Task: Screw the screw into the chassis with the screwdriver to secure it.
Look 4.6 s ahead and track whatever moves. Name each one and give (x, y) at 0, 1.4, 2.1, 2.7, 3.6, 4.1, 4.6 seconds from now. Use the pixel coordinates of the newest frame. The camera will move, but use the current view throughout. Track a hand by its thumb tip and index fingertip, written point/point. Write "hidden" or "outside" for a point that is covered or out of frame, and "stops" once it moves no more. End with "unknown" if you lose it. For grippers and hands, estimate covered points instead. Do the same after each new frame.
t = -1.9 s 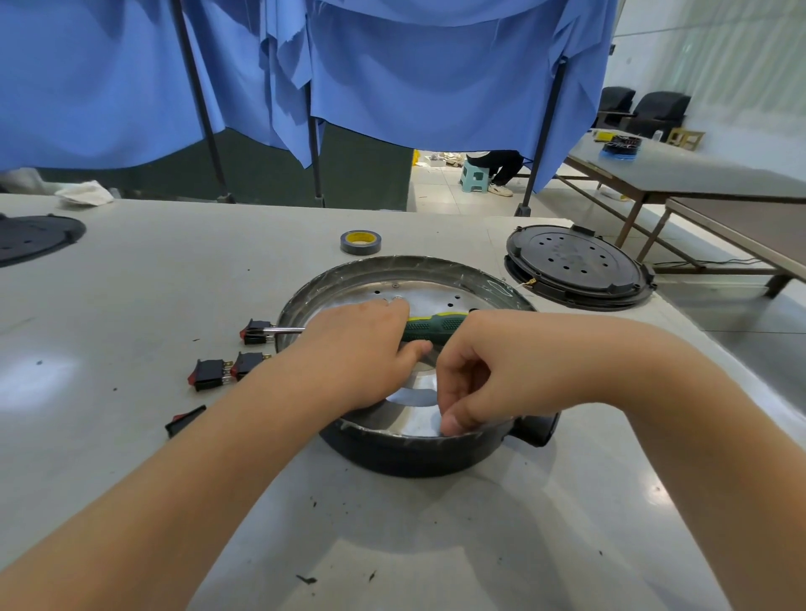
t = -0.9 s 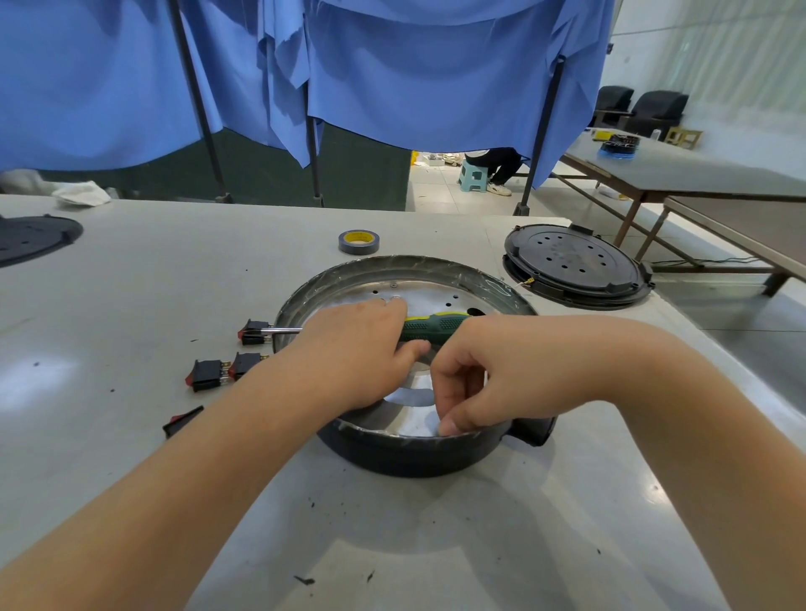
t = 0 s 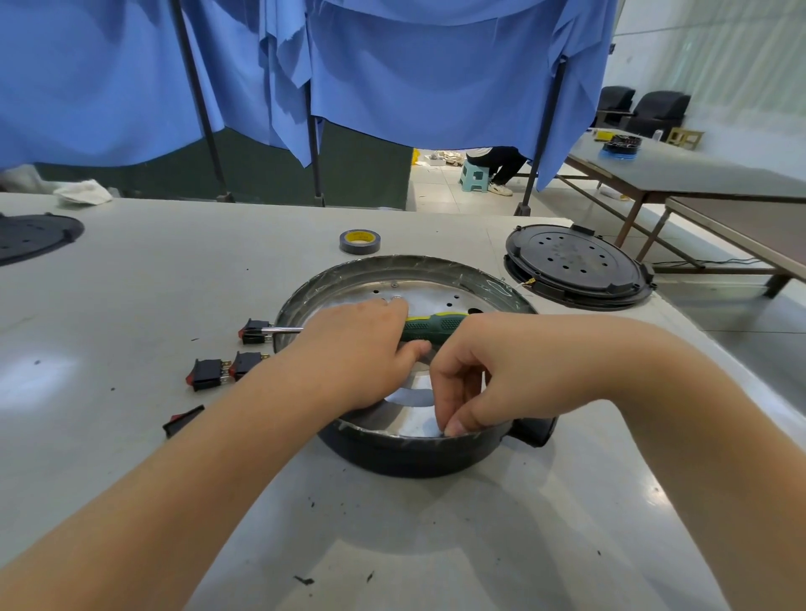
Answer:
green and yellow screwdriver: (374, 330) (375, 330) (375, 330) (375, 330) (391, 355) (395, 368) (392, 366)
small metal screw: hidden hidden (445, 432) (446, 448) (447, 474) stops
left hand: (428, 331)/(395, 330) (429, 332)/(394, 330) (427, 332)/(393, 331) (429, 331)/(395, 331) (439, 372)/(399, 358) (409, 369)/(410, 351) (426, 373)/(398, 360)
right hand: (436, 429)/(441, 433) (433, 425)/(439, 429) (431, 420)/(442, 427) (426, 425)/(437, 425) (435, 478)/(440, 478) (430, 487)/(431, 475) (428, 488)/(448, 467)

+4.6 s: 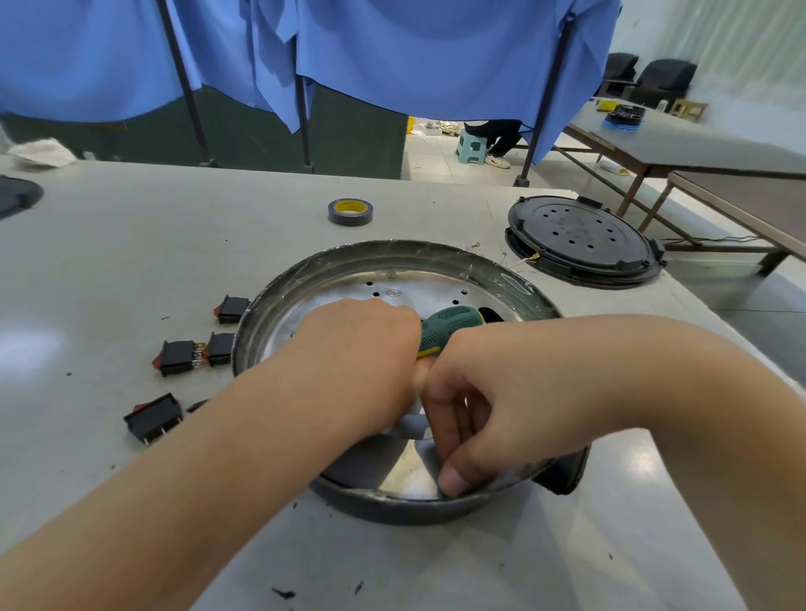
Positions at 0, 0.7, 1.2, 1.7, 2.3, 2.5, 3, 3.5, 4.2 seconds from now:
green and yellow screwdriver: (384, 349) (408, 257) (482, 242) (479, 274) (484, 281) (483, 280) (480, 277) (471, 269) (468, 273)
left hand: (421, 356)/(390, 344) (477, 248)/(431, 280) (502, 292)/(520, 254) (473, 383)/(490, 369) (475, 391)/(485, 381) (474, 394)/(485, 384) (475, 398)/(484, 386) (466, 388)/(473, 375) (450, 401)/(467, 384)
right hand: (424, 490)/(447, 466) (454, 261)/(448, 305) (524, 86)/(463, 122) (500, 136)/(443, 165) (501, 149)/(438, 172) (501, 151)/(440, 166) (491, 153)/(436, 155) (483, 144)/(437, 139) (424, 156)/(458, 119)

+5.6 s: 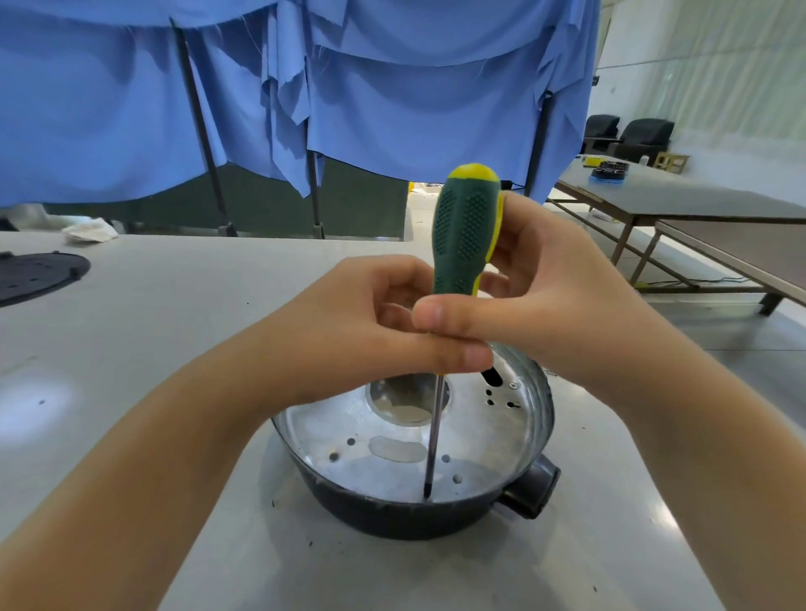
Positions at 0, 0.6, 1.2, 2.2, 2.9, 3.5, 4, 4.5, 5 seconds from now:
left hand: (485, 378)/(465, 317) (436, 344)/(480, 302) (495, 364)/(499, 326) (483, 361)/(474, 327) (500, 397)/(490, 336) (489, 362)/(516, 317) (504, 348)/(466, 328) (475, 372)/(501, 323) (476, 370)/(470, 327)
right hand: (409, 318)/(432, 252) (452, 267)/(430, 162) (441, 268)/(449, 136) (437, 242)/(472, 176) (429, 253)/(447, 176) (420, 246)/(495, 184) (480, 223)/(462, 167) (428, 270)/(453, 179) (480, 233)/(440, 152)

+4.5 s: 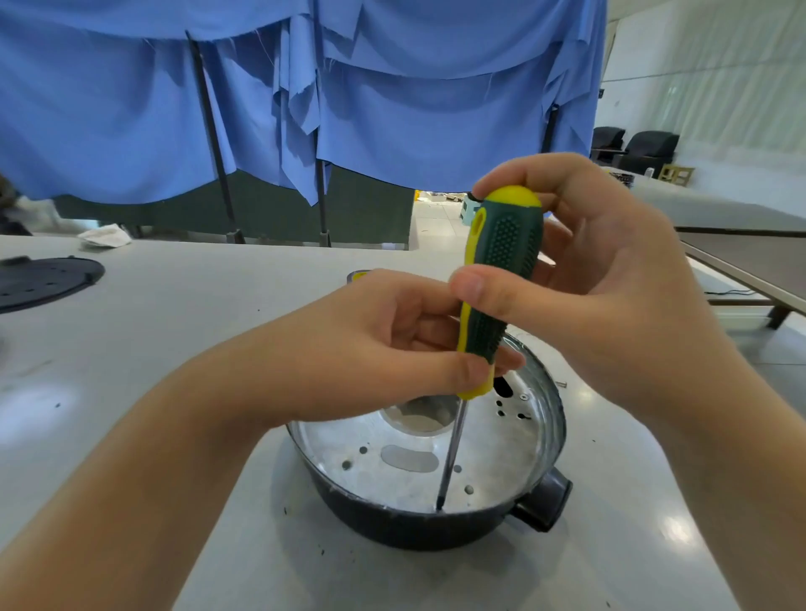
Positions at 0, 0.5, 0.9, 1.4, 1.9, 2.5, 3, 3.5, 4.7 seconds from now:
green and yellow screwdriver: (479, 349) (462, 342) (472, 348) (476, 348) (470, 348) (477, 348) (458, 344) (476, 347) (459, 386)
left hand: (494, 384)/(518, 335) (495, 382)/(487, 339) (480, 378)/(510, 332) (491, 379)/(494, 349) (471, 375)/(505, 344) (482, 369)/(490, 335) (447, 351)/(486, 326) (515, 372)/(511, 346) (385, 404)/(403, 387)
right hand: (451, 284)/(477, 198) (501, 249)/(463, 171) (456, 274)/(457, 196) (425, 279)/(459, 194) (462, 258)/(460, 186) (451, 246)/(486, 191) (465, 271)/(452, 188) (430, 274)/(497, 193) (416, 289)/(430, 281)

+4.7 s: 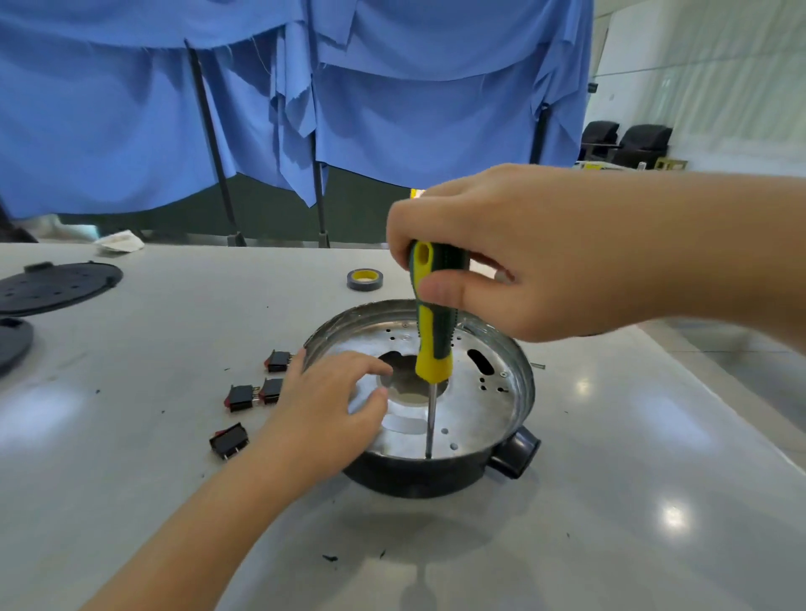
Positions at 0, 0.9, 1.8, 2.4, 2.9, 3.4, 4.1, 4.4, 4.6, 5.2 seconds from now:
green and yellow screwdriver: (435, 349) (438, 346) (428, 348) (455, 346) (429, 347) (424, 345) (447, 344) (456, 344) (435, 344) (439, 346)
left hand: (384, 381)/(399, 367) (387, 397)/(368, 441) (390, 397)/(369, 442) (388, 395)/(365, 442) stops
right hand: (401, 279)/(413, 274) (412, 257)/(404, 260) (381, 262)/(439, 248) (403, 266)/(482, 248) (380, 238)/(413, 253) (412, 234)/(372, 240) unknown

